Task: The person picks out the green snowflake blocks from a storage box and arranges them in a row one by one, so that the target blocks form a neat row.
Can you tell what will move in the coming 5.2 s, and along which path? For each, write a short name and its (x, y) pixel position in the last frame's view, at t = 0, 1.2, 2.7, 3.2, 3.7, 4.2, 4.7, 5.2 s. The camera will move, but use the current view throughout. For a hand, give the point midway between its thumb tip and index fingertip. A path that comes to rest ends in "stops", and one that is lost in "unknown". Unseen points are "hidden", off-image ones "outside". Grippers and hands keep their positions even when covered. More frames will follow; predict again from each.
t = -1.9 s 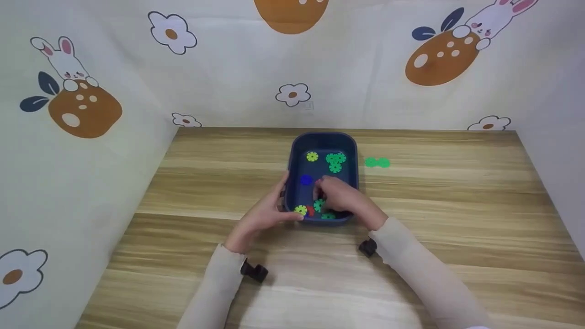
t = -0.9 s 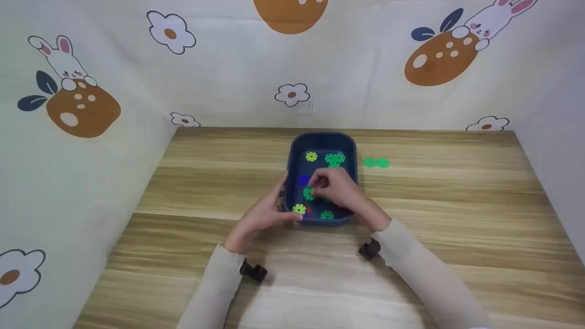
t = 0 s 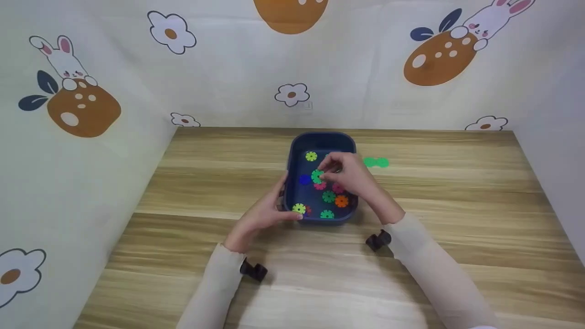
green snowflake block: (317, 176) (356, 155) (394, 162) stops
right hand: (316, 176) (356, 154) (395, 161) (398, 164) (397, 163) (396, 165) (389, 155) (363, 155)

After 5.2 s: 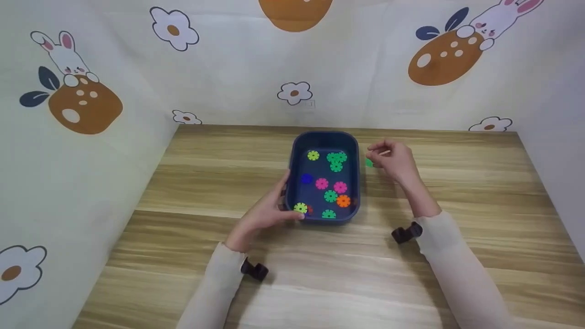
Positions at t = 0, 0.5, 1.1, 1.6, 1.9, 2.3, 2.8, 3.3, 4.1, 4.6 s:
green snowflake block: (329, 214) (329, 214) (329, 214) (322, 215) (318, 215) (313, 214) (312, 202) (317, 192) (329, 180) (342, 172)
right hand: (365, 155) (335, 168) (316, 190) (317, 216) (316, 218) (314, 215) (309, 202) (313, 191) (326, 179) (340, 171)

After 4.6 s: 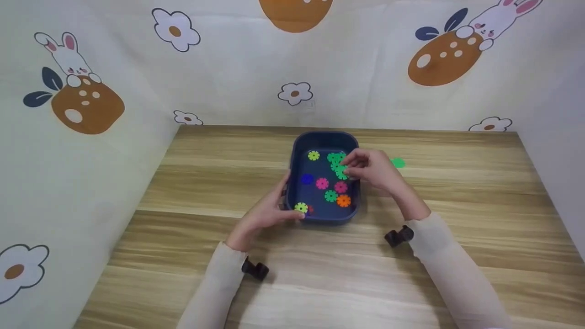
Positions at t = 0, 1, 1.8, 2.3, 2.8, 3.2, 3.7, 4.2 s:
green snowflake block: (342, 172) (377, 158) (410, 160) (415, 165) (411, 164) stops
right hand: (340, 171) (377, 157) (410, 160) (416, 165) (412, 165) (413, 164) (416, 159) (407, 149)

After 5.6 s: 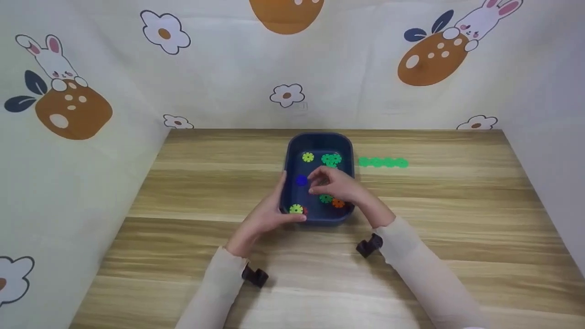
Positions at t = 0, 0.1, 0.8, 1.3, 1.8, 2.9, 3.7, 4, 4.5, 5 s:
green snowflake block: (325, 198) (325, 198) (317, 205) (314, 207) (312, 209) (306, 194) (330, 161) (350, 150) (383, 142) (406, 145)
right hand: (306, 186) (307, 190) (312, 207) (312, 209) (308, 204) (304, 191) (332, 160) (352, 149) (385, 140) (408, 144)

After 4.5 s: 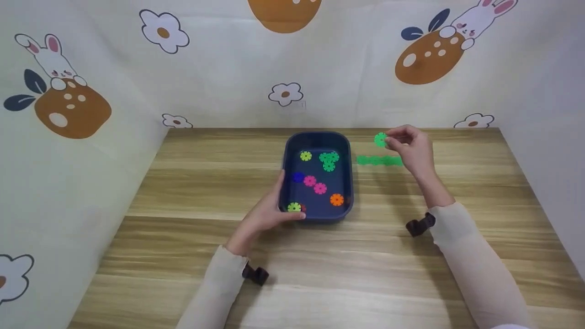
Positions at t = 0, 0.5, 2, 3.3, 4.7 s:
green snowflake block: (381, 140) (404, 143) (411, 162) hidden (413, 162)
right hand: (383, 139) (405, 142) (414, 163) (397, 151) (319, 156)

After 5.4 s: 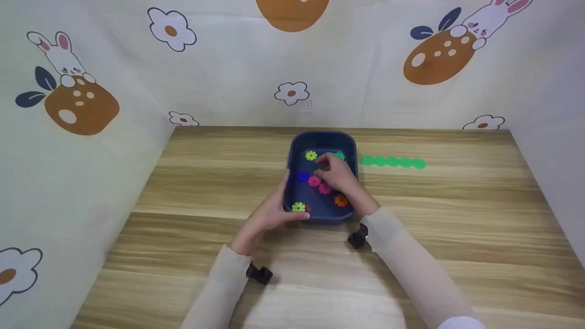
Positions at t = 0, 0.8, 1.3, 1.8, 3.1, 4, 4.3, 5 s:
green snowflake block: (326, 177) (318, 187) (314, 188) (311, 184) (353, 142) (414, 142) (425, 147) (435, 159)
right hand: (312, 170) (310, 191) (307, 185) (306, 181) (353, 140) (417, 141) (427, 148) (437, 159)

